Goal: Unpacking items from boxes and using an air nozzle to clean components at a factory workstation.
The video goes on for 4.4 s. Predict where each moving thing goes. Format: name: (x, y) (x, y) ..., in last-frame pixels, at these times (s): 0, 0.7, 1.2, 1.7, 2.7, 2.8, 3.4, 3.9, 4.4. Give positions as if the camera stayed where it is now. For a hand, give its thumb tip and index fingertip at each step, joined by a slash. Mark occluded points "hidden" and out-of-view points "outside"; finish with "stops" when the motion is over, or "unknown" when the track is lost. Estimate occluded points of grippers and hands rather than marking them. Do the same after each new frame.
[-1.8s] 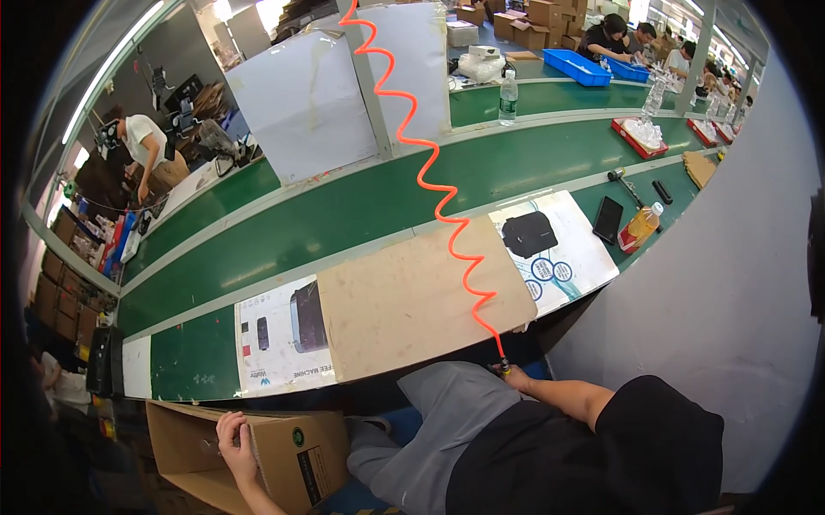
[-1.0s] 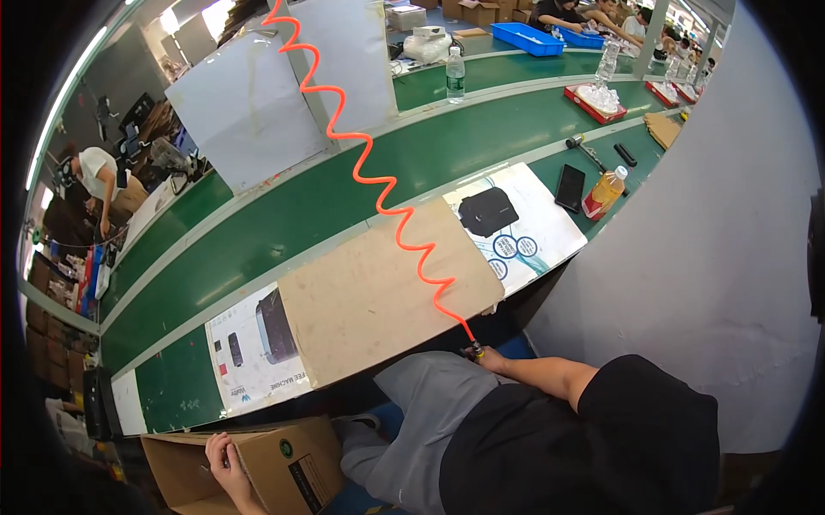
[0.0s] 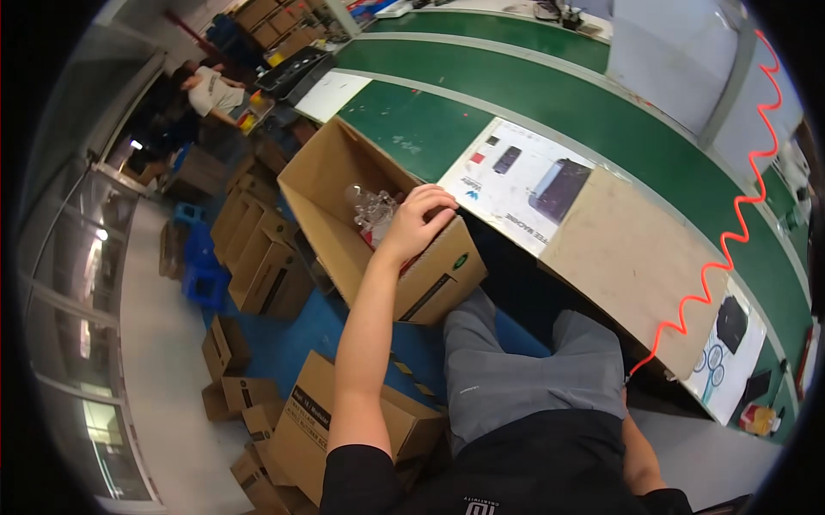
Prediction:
yellow air nozzle on orange coiled hose: (624, 389) (634, 369) (637, 370) (640, 371) (632, 377) (631, 378) (622, 388) (616, 394) (618, 403)
left hand: (449, 213)/(451, 207) (454, 213)/(454, 207) (452, 213)/(453, 207) (450, 212)/(451, 206) (439, 214)/(441, 209) (437, 215)/(439, 210) (424, 209)/(429, 205) stops

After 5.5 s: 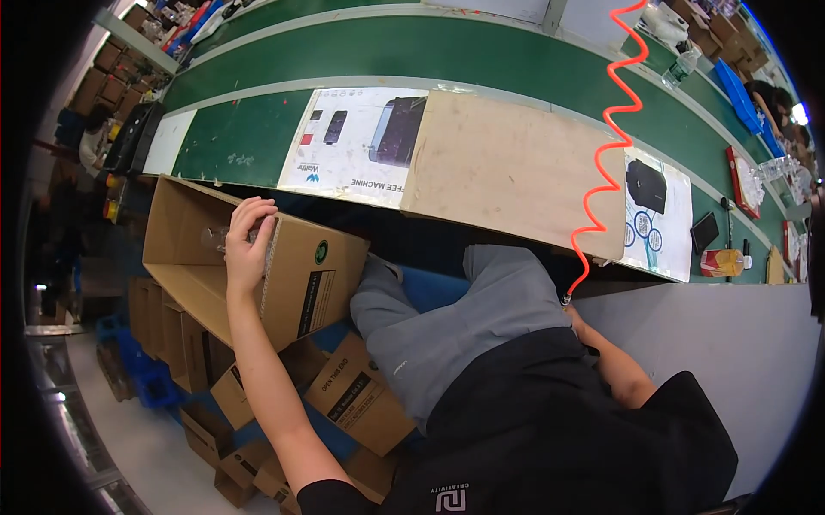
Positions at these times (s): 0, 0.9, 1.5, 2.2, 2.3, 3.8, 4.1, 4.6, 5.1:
yellow air nozzle on orange coiled hose: (567, 305) (567, 303) (566, 299) hidden hidden (463, 275) (471, 290) stops
left hand: (270, 219)/(273, 211) (273, 216)/(275, 207) (274, 216)/(276, 207) (283, 213)/(284, 205) stops
right hand: (551, 310)/(547, 303) (562, 318)/(559, 310) (567, 325)/(563, 316) (505, 286)/(499, 277) (508, 286)/(501, 276) (458, 287)/(455, 279) (474, 295)/(472, 286) (467, 299)/(461, 280) (467, 296)/(464, 278)

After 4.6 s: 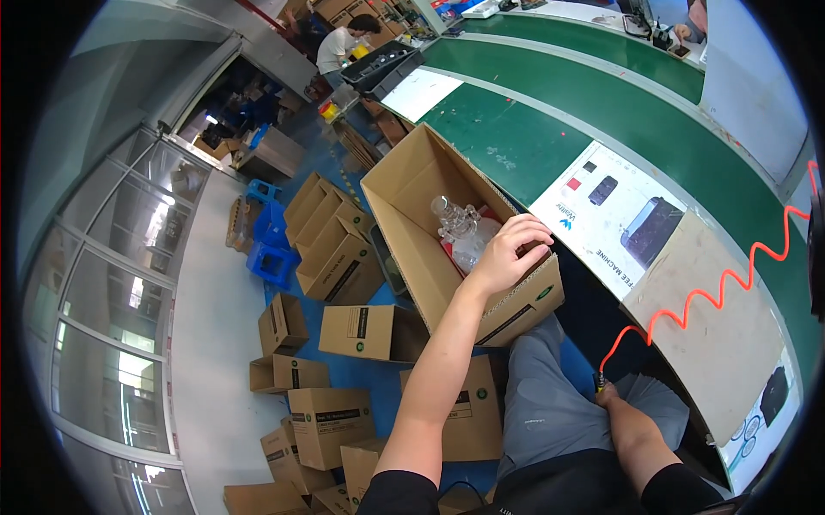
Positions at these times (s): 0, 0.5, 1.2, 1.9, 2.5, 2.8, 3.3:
yellow air nozzle on orange coiled hose: (601, 386) (603, 386) (605, 379) (598, 376) (641, 383) (636, 376) (637, 375)
left hand: (546, 250)/(549, 244) (546, 250)/(549, 244) (546, 248)/(550, 242) (540, 247)/(544, 241) (508, 225)/(513, 220) (495, 217)/(501, 212) (521, 225)/(528, 214)
right hand: (593, 396)/(600, 377) (594, 394)/(603, 377) (598, 387)/(604, 378) (591, 385)/(597, 374) (640, 371)/(640, 362) (633, 367)/(635, 359) (634, 365)/(636, 357)

